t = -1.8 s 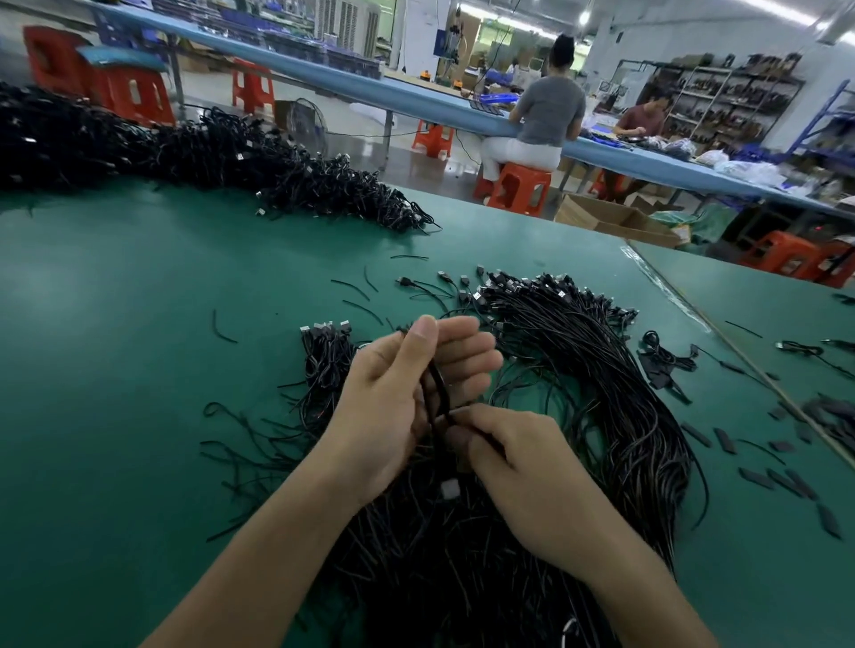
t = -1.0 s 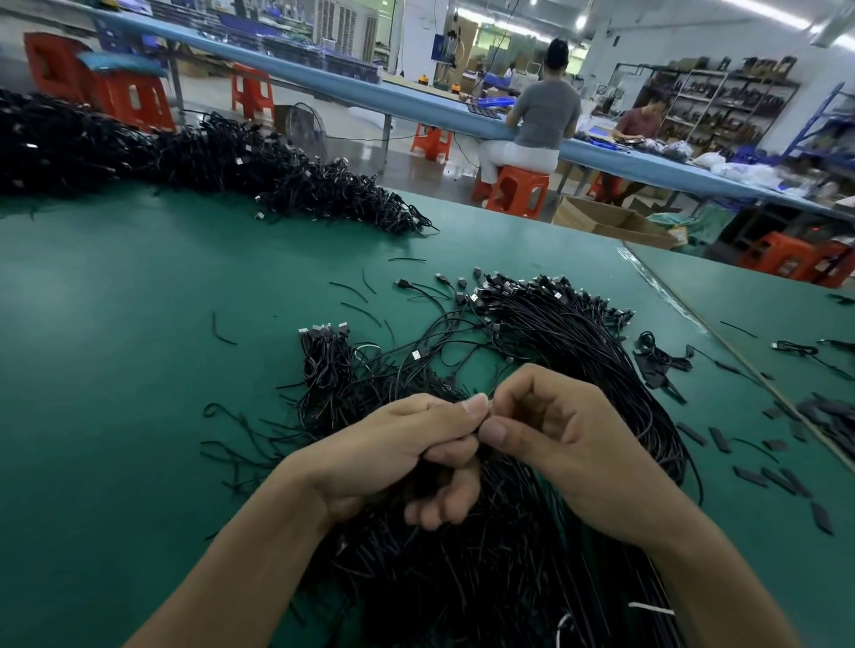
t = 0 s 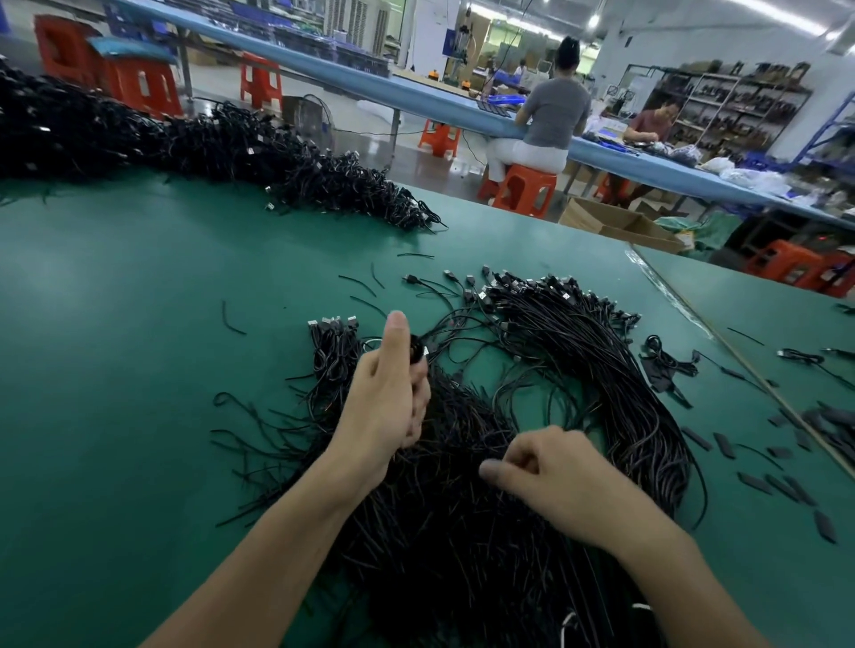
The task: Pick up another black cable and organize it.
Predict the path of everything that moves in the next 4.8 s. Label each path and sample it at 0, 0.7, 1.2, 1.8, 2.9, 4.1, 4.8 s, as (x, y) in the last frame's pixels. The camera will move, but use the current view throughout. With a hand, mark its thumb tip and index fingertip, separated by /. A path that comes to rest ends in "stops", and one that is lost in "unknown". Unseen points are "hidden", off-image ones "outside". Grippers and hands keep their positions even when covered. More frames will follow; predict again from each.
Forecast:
black USB cable: (415, 353) (457, 391) (464, 387) (468, 389) (469, 447) (504, 355) (496, 379)
black twist tie: hidden (517, 369) (437, 382) (427, 389) (463, 418) (496, 370) (499, 393)
left hand: (406, 311)/(420, 391) (450, 342)/(471, 430) (448, 326)/(517, 325) (453, 332)/(509, 350) (519, 518)/(512, 487) (497, 371)/(483, 363) (505, 401)/(470, 386)
right hand: (475, 460)/(510, 487) (545, 351)/(537, 361) (499, 371)/(491, 369) (477, 396)/(468, 402) (465, 428)/(465, 415) (507, 363)/(493, 370) (505, 379)/(498, 389)

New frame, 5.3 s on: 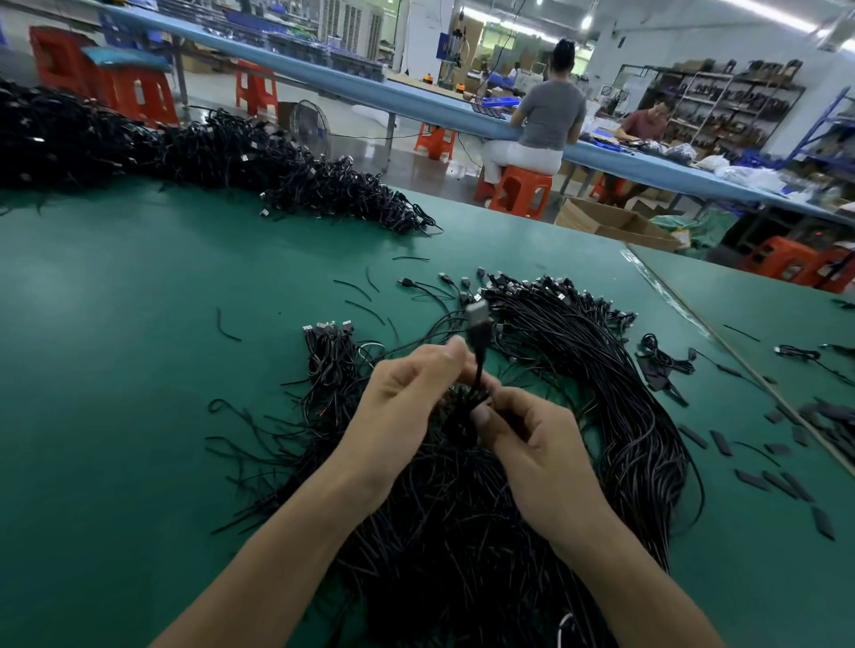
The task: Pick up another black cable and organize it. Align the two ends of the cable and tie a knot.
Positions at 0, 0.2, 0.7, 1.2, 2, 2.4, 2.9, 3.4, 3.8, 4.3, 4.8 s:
black USB cable: (468, 405) (477, 420) (471, 388) (492, 390) (330, 331) (349, 347) (357, 359) hidden hidden hidden hidden
black USB cable: hidden hidden hidden hidden hidden hidden (551, 381) (501, 316) (493, 356) (495, 390) (438, 436)
left hand: (467, 353)/(496, 387) (508, 420)/(484, 392) (448, 360)/(459, 354) (497, 413)/(499, 379) (346, 328)/(331, 306) (358, 346)/(334, 322) (500, 389)/(493, 350) (411, 275)/(426, 270) (454, 308)/(415, 340) (503, 403)/(453, 420) (444, 328)/(493, 357)
right hand: (468, 405)/(461, 415) (489, 387)/(481, 404) (476, 392)/(465, 401) (494, 399)/(479, 414) (539, 445)/(547, 436) (560, 447)/(566, 453) (576, 385)/(581, 413) (577, 338)/(604, 429) (595, 408)/(601, 446) (535, 378)/(523, 405) (454, 416)/(448, 449)

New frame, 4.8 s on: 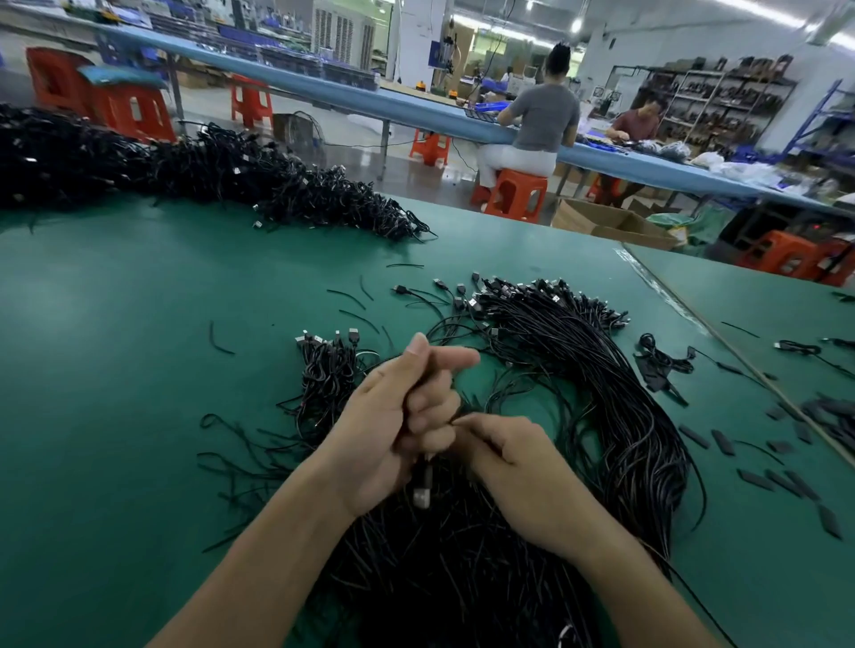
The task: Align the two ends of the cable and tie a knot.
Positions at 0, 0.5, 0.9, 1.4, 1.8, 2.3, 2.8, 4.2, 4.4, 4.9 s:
black USB cable: (427, 448) (460, 442) (426, 415) (458, 442) (422, 419) (444, 466) (465, 441) (406, 373) (423, 392) (467, 429)
black twist tie: hidden hidden hidden hidden hidden hidden hidden hidden (491, 414) (457, 391)
left hand: (431, 338)/(481, 366) (488, 382)/(495, 469) (422, 331)/(484, 346) (494, 389)/(486, 473) (419, 337)/(468, 343) (497, 407)/(453, 486) (473, 411)/(460, 455) (391, 330)/(414, 401) (413, 340)/(427, 428) (476, 384)/(491, 403)
right hand: (445, 427)/(439, 460) (485, 400)/(494, 410) (454, 433)/(450, 466) (501, 393)/(505, 399) (438, 461)/(443, 495) (492, 446)/(495, 437) (466, 445)/(477, 448) (481, 467)/(493, 480) (491, 414)/(496, 429) (483, 388)/(477, 372)

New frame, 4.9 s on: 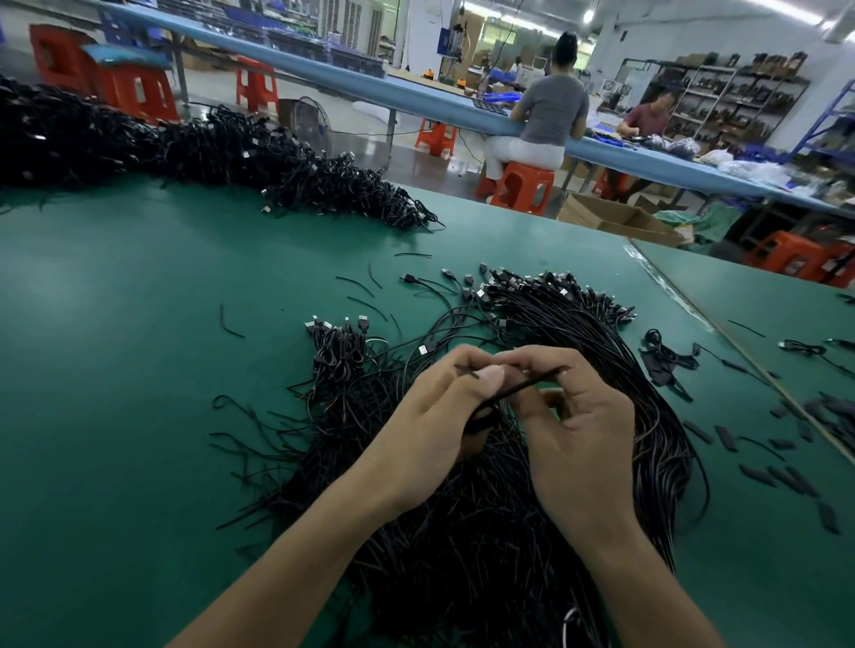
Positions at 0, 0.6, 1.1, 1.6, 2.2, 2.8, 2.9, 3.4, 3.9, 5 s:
black USB cable: (484, 413) (460, 378) (456, 380) (466, 457) (475, 465) (504, 355) (491, 364) (487, 401) (476, 383) (498, 400)
black twist tie: (474, 375) (459, 390) (457, 398) (454, 405) (478, 390) (501, 376) (479, 371) hidden hidden hidden
left hand: (494, 369)/(508, 388) (442, 320)/(492, 340) (448, 325)/(432, 414) (519, 400)/(472, 444) (510, 502)/(485, 486) (501, 392)/(486, 367) (473, 370)/(466, 370) (499, 369)/(502, 386) (457, 360)/(492, 356) (493, 421)/(507, 399)
right hand: (500, 373)/(497, 357) (467, 393)/(459, 387) (462, 407)/(461, 411) (466, 421)/(466, 428) (460, 444)/(466, 448) (506, 368)/(502, 373) (491, 376)/(484, 381) (489, 395)/(476, 406) (474, 403)/(466, 412) (492, 422)/(487, 436)

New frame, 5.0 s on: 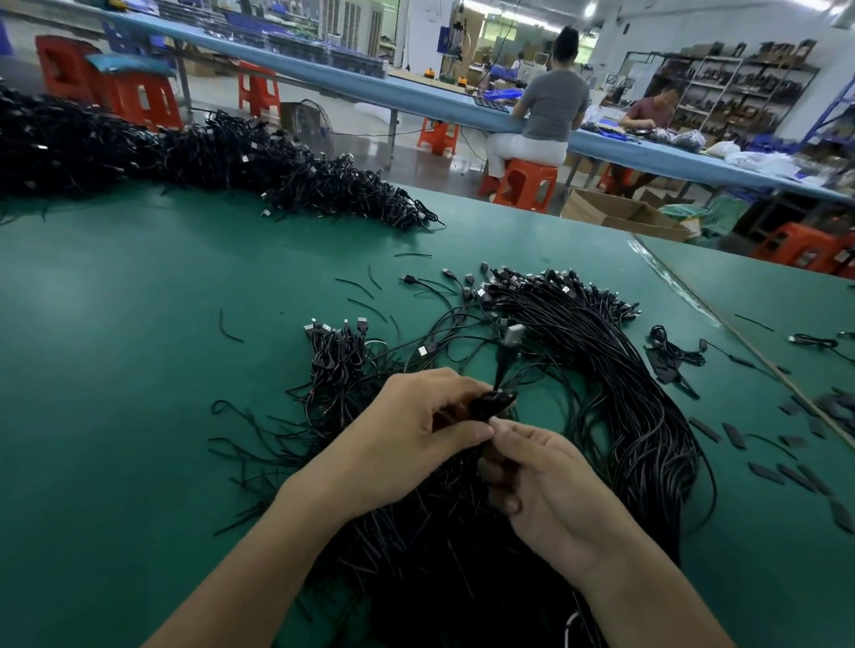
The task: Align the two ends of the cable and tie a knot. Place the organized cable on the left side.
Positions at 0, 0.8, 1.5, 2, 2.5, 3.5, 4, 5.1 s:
black USB cable: (492, 402) (337, 333) (336, 354) hidden hidden hidden hidden hidden
black USB cable: hidden hidden (531, 357) (494, 338) (488, 387) (455, 392) (419, 406) (463, 416)
left hand: (490, 423)/(503, 400) (352, 345)/(350, 352) (471, 378)/(469, 323) (407, 275)/(407, 297) (492, 384)/(455, 405) (472, 370)/(483, 421) (436, 325)/(490, 356) (483, 379)/(497, 409)
right hand: (487, 425)/(483, 439) (569, 444)/(579, 441) (544, 359)/(531, 392) (620, 389)/(644, 433) (487, 411)/(476, 373) (467, 399)/(466, 415) (450, 430)/(448, 463) (454, 456)/(479, 492)

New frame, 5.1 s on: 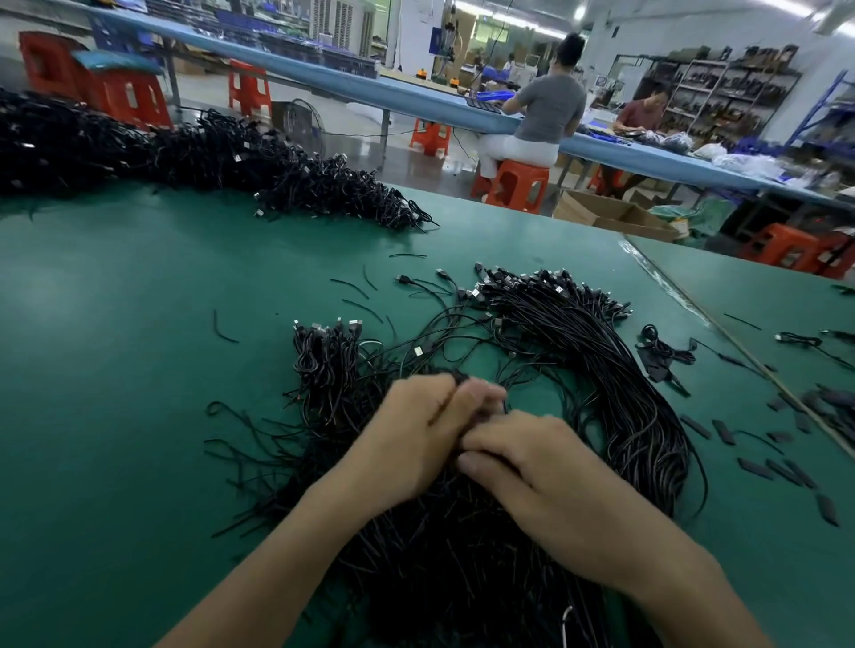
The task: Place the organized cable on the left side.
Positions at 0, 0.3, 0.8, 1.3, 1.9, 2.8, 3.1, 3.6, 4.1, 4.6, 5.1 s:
black USB cable: (461, 414) (470, 446) (477, 425) (445, 402) (401, 351) (421, 364) (423, 368) (413, 369) (446, 393) (432, 376) (432, 379)
black twist tie: hidden hidden hidden hidden hidden hidden hidden (484, 443) (415, 345) (402, 362) hidden
left hand: (481, 377)/(494, 408) (506, 393)/(473, 484) (492, 398)/(478, 454) (443, 348)/(455, 425) (388, 312)/(409, 386) (410, 319)/(449, 390) (410, 320)/(447, 395) (398, 324)/(433, 396) (444, 339)/(492, 318) (413, 323)/(480, 345) (439, 335)/(425, 412)
right hand: (453, 454)/(478, 489) (503, 419)/(510, 417) (484, 425)/(497, 432) (472, 380)/(484, 391) (461, 488)/(466, 498) (460, 464)/(458, 454) (455, 484)/(467, 477) (481, 432)/(487, 439) (456, 367)/(448, 366) (447, 390)/(445, 391) (437, 408)/(437, 410)

